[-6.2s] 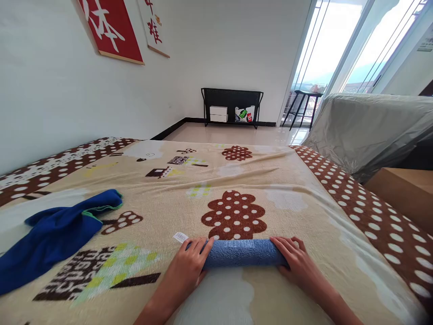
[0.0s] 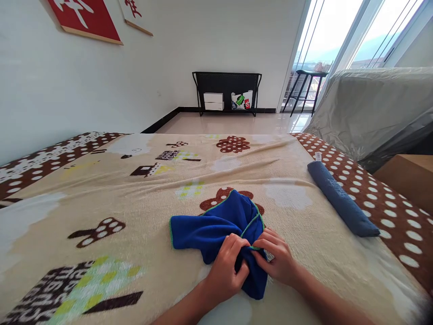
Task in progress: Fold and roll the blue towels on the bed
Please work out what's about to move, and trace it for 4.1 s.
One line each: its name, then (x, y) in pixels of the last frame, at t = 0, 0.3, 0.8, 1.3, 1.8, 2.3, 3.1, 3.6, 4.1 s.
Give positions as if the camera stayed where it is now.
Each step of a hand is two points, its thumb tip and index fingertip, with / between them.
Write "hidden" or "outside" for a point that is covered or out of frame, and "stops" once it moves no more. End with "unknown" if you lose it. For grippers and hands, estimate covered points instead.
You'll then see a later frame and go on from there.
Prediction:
royal blue towel with green trim: (223, 234) (223, 234) (223, 234) (221, 232) (223, 233) (222, 233) (223, 233) (223, 234) (230, 239)
left hand: (243, 261)/(251, 252) (243, 260)/(252, 252) (243, 260)/(252, 253) (238, 262)/(247, 256) (240, 274)/(242, 272) (241, 274)/(244, 271) (244, 270)/(245, 269) (245, 265)/(253, 243) (237, 250)/(236, 251)
right hand: (255, 250)/(254, 252) (255, 250)/(253, 252) (255, 250)/(253, 251) (260, 257)/(253, 253) (258, 261)/(255, 255) (252, 269)/(252, 261) (257, 268)/(254, 263) (257, 266)/(253, 261) (255, 275)/(251, 242)

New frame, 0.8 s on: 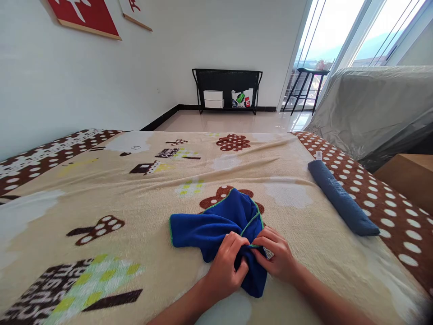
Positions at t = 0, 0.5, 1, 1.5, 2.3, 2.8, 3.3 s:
left hand: (243, 258)/(252, 252) (238, 261)/(247, 254) (240, 272)/(242, 270) (241, 273)/(244, 269) (244, 268)/(244, 267) (245, 264)/(253, 242) (237, 249)/(236, 250)
right hand: (255, 248)/(253, 249) (260, 256)/(253, 251) (258, 259)/(255, 254) (251, 267)/(252, 260) (257, 267)/(254, 262) (256, 264)/(253, 259) (255, 273)/(251, 241)

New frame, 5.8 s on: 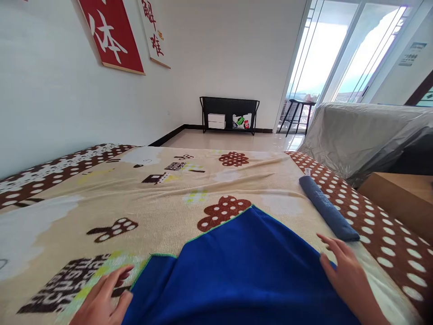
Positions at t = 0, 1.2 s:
royal blue towel with green trim: (247, 275) (230, 235)
right hand: (320, 251)/(316, 235) (287, 197)/(292, 195)

